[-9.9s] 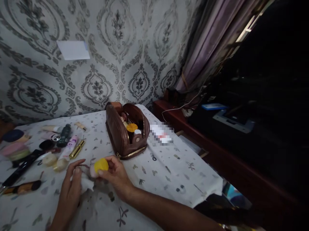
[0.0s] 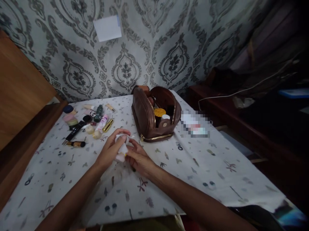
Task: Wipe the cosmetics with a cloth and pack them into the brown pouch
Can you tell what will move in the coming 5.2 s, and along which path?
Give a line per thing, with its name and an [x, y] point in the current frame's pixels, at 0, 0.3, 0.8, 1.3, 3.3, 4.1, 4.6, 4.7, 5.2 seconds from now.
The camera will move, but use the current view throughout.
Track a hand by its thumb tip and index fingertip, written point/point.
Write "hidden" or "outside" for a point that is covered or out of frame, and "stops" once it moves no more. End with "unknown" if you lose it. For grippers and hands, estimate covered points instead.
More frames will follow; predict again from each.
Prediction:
small jar with yellow lid: [124, 154] [135, 143] [159, 119] [163, 102] hidden hidden hidden hidden hidden
white cloth: [121, 146] [124, 146] [127, 128] [147, 123] [128, 146] [123, 142] [103, 136] [102, 132] [106, 132]
left hand: [127, 135]/[129, 133] [126, 140]/[128, 134] [134, 120]/[135, 121] [147, 121]/[155, 113] [125, 146]/[128, 137] [122, 141]/[126, 137] [105, 134]/[109, 131] [103, 131]/[107, 129] [107, 131]/[110, 129]
right hand: [124, 148]/[127, 140] [127, 145]/[131, 134] [163, 122]/[161, 109] [162, 104]/[160, 97] [158, 113]/[158, 117] unknown

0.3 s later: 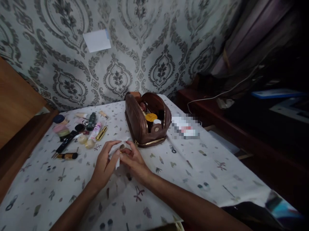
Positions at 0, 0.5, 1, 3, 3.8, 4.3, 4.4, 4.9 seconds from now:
small jar with yellow lid: [127, 151] [148, 126] [152, 108] hidden hidden hidden hidden hidden
white cloth: [117, 154] [119, 136] [139, 130] [122, 153] [117, 150] [96, 145] [95, 141] [99, 140]
left hand: [119, 148]/[121, 142] [125, 128]/[127, 128] [138, 127]/[146, 118] [119, 153]/[122, 144] [115, 149]/[120, 145] [98, 143]/[102, 140] [96, 140]/[100, 137] [100, 139]/[103, 137]
right hand: [120, 153]/[124, 141] [151, 128]/[150, 115] [151, 110]/[149, 104] [149, 118]/[150, 122] unknown

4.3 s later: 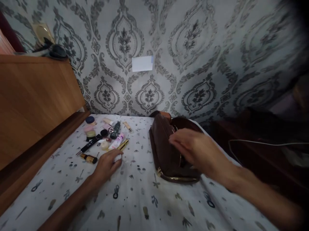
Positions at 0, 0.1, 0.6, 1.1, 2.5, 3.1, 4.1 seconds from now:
white cloth: [117, 158] [117, 154] [120, 154] [122, 157] hidden [129, 167] [119, 162]
dark green bottle: [116, 130] [116, 130] [116, 130] [116, 130] hidden [140, 161] [131, 176]

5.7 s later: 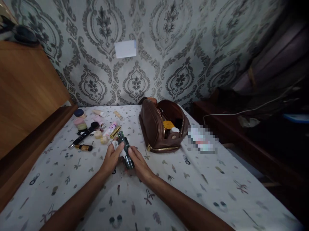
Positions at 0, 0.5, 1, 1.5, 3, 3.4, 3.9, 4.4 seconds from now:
white cloth: [115, 146] [112, 144] [118, 147] [130, 158] [134, 166] [121, 150] [132, 161] [124, 154]
dark green bottle: [126, 150] [126, 148] [127, 148] [135, 140] [136, 142] [131, 150] [136, 144] [133, 147]
left hand: [124, 142]/[123, 137] [117, 140]/[116, 135] [122, 144]/[124, 135] [132, 159]/[140, 148] [135, 166]/[144, 161] [124, 147]/[128, 137] [134, 163]/[143, 154] [126, 151]/[132, 141]
right hand: [127, 149]/[125, 151] [127, 150]/[126, 150] [129, 148]/[127, 142] [137, 139]/[135, 142] [138, 139]/[136, 143] [132, 144]/[131, 143] [137, 139]/[137, 142] [135, 140]/[132, 143]

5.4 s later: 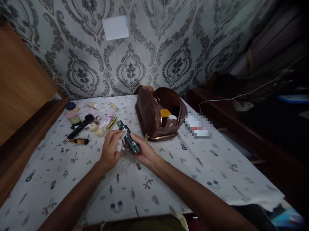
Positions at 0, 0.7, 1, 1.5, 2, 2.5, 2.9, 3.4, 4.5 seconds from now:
white cloth: [120, 142] [134, 160] [131, 157] [117, 140] [120, 143] [129, 155] [114, 139] [122, 146] [122, 146]
dark green bottle: [129, 137] [131, 132] [131, 131] [128, 136] [129, 135] [132, 131] [127, 138] [129, 135] [130, 132]
left hand: [121, 142]/[126, 132] [134, 161]/[143, 154] [132, 156]/[139, 151] [119, 136]/[122, 128] [123, 141]/[129, 132] [130, 153]/[140, 147] [115, 135]/[118, 131] [125, 142]/[129, 141] [124, 140]/[126, 138]
right hand: [130, 133]/[128, 134] [134, 130]/[133, 133] [134, 130]/[134, 131] [130, 133]/[128, 132] [131, 132]/[130, 132] [135, 128]/[133, 130] [129, 135]/[127, 136] [132, 131]/[131, 131] [132, 130]/[132, 131]

